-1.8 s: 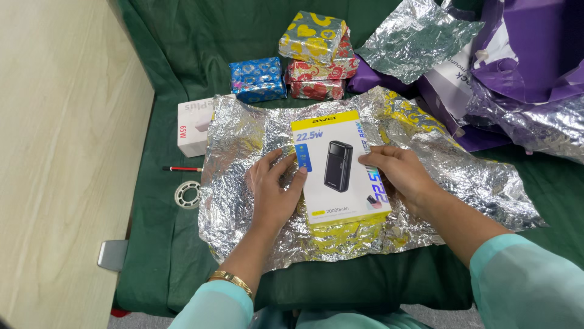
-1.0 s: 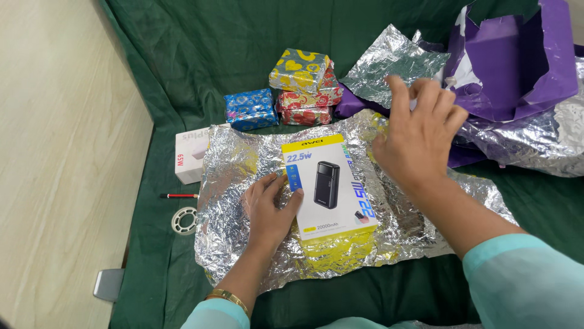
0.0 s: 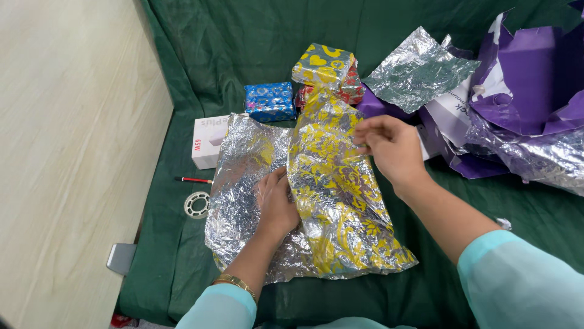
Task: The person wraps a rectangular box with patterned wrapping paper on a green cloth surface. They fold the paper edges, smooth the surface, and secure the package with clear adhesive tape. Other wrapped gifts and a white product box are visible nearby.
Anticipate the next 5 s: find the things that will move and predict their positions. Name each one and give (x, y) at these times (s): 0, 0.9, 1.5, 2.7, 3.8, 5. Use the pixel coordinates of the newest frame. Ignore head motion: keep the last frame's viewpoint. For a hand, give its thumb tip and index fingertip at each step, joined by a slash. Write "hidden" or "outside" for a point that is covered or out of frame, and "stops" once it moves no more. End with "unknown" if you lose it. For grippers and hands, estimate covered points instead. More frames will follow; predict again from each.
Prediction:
yellow floral foil wrapping paper: (324, 196) (310, 205) (315, 224) (323, 187) (315, 188) (321, 201)
left hand: (311, 194)/(296, 172) (283, 153)/(295, 172) (322, 163)/(318, 157) (369, 224)/(325, 153) (370, 222)/(326, 151) (315, 175)/(314, 158)
right hand: (365, 129)/(355, 126) (309, 181)/(324, 144) (315, 185)/(322, 145) (363, 122)/(366, 135) (321, 160)/(324, 131) (319, 179)/(317, 143)

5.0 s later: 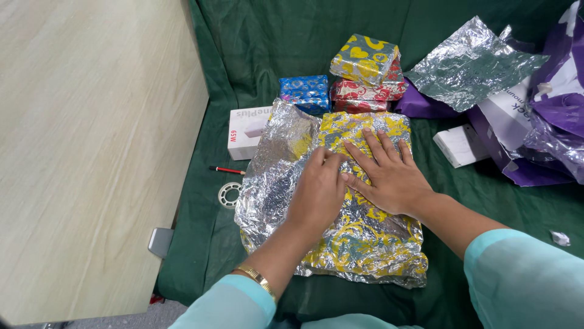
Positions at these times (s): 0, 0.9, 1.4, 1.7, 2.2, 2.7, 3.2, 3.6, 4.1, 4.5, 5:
yellow floral foil wrapping paper: (347, 203) (345, 206) (345, 202) (341, 199) (340, 200) (354, 206) (370, 208) (370, 203) (376, 195) stops
left hand: (343, 176)/(342, 159) (346, 183)/(338, 167) (348, 182)/(315, 144) (325, 166)/(312, 141) (274, 158)/(253, 161) (323, 119)/(326, 130) (341, 138)/(354, 130) (347, 164)/(353, 146) (366, 180)/(328, 143) (367, 183)/(328, 140) (369, 184)/(330, 141)
right hand: (346, 180)/(346, 143) (337, 161)/(336, 135) (343, 171)/(331, 167) (342, 174)/(335, 174) (342, 175)/(338, 180) (352, 182)/(330, 169) (345, 188)/(347, 183) (371, 171)/(369, 135) (370, 150)/(378, 131) (368, 125)/(381, 123) (398, 126)/(414, 112)

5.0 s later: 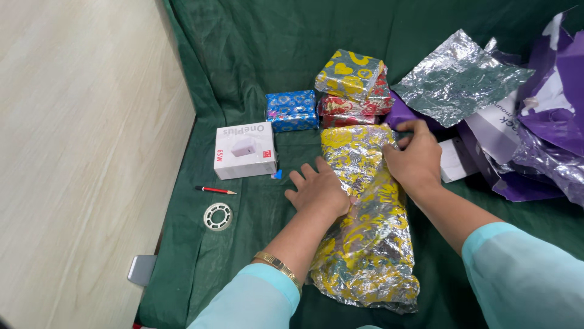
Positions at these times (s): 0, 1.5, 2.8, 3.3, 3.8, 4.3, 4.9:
left hand: (357, 205)/(318, 161) (351, 205)/(331, 169) (338, 280)/(312, 195) (315, 264)/(292, 255) (370, 245)/(355, 177) (377, 259)/(378, 173) (344, 190)/(332, 191)
right hand: (384, 145)/(400, 131) (386, 148)/(399, 130) (340, 213)/(337, 164) (341, 212)/(338, 166) (361, 199)/(351, 160) (394, 174)/(404, 185) (400, 177)/(410, 187)

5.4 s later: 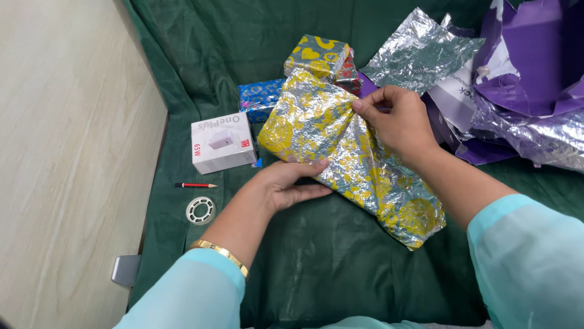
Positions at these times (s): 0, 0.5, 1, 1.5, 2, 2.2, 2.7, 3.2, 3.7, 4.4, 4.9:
yellow floral foil wrapping paper: (351, 155) (357, 135) (344, 160) (351, 156) (353, 155) (351, 149) stops
left hand: (323, 162)/(325, 159) (318, 148)/(295, 71) (316, 144)/(309, 130) (316, 135)/(306, 131) (318, 139)/(318, 126) (315, 136)/(311, 126) (317, 141)/(312, 130) (313, 138)/(308, 126) (240, 120)/(238, 119) (194, 130)/(191, 123) (187, 134)/(190, 130)
right hand: (355, 106)/(364, 109) (334, 119)/(346, 112) (348, 173)/(351, 139) (373, 139)/(373, 133) (370, 140)/(371, 106) (373, 132)/(372, 108) (338, 117)/(332, 105) (311, 134)/(304, 116) stops

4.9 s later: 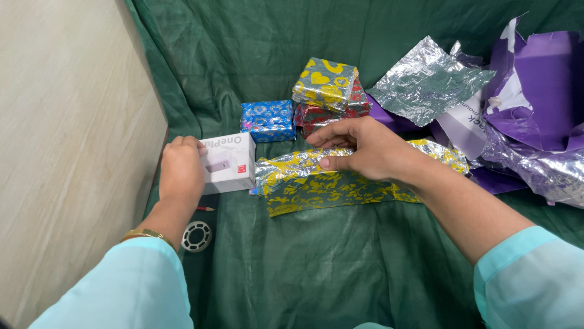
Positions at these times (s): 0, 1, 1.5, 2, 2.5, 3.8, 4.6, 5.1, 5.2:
white OnePlus charger box: (227, 164) (232, 166) (234, 169) (231, 170) (237, 174) (249, 145) (295, 114) (295, 124) (296, 124)
left hand: (196, 154)/(200, 149) (209, 154)/(207, 151) (217, 164)/(206, 145) (210, 158)/(209, 156) (213, 165)/(212, 161) (219, 136)/(216, 126) (260, 82)/(255, 84) (255, 93)/(254, 95) (251, 94)/(252, 96)
right hand: (320, 166)/(311, 142) (322, 166)/(312, 144) (322, 166)/(312, 145) (320, 166)/(310, 145) (320, 164)/(311, 142) (321, 164)/(309, 138) (323, 166)/(306, 100) (320, 164)/(310, 112) (320, 163)/(310, 111)

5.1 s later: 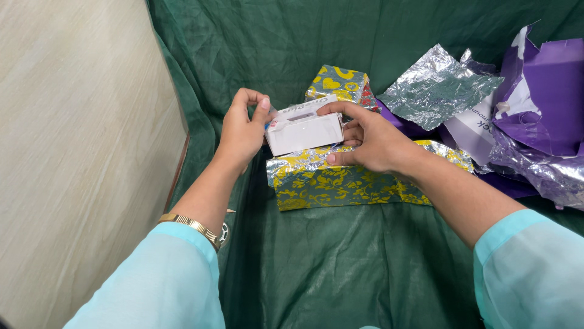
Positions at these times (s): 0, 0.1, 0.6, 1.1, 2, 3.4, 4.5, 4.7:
white OnePlus charger box: (304, 126) (305, 126) (303, 126) (303, 125) (305, 118) (226, 157) stops
strip of clear adhesive tape: (271, 112) (269, 110) (264, 117) (255, 122) (220, 102) (308, 99) hidden hidden
left hand: (268, 99)/(267, 101) (264, 100)/(265, 102) (246, 107)/(254, 108) (242, 119)/(246, 120) (216, 97)/(218, 96) (318, 111)/(301, 92) (332, 165)/(269, 86) (326, 159)/(312, 133)
right hand: (328, 165)/(319, 116) (328, 164)/(319, 115) (325, 165)/(318, 117) (324, 167)/(315, 118) (326, 160)/(316, 114) (327, 164)/(331, 102) (329, 165)/(325, 108) (329, 164)/(326, 107)

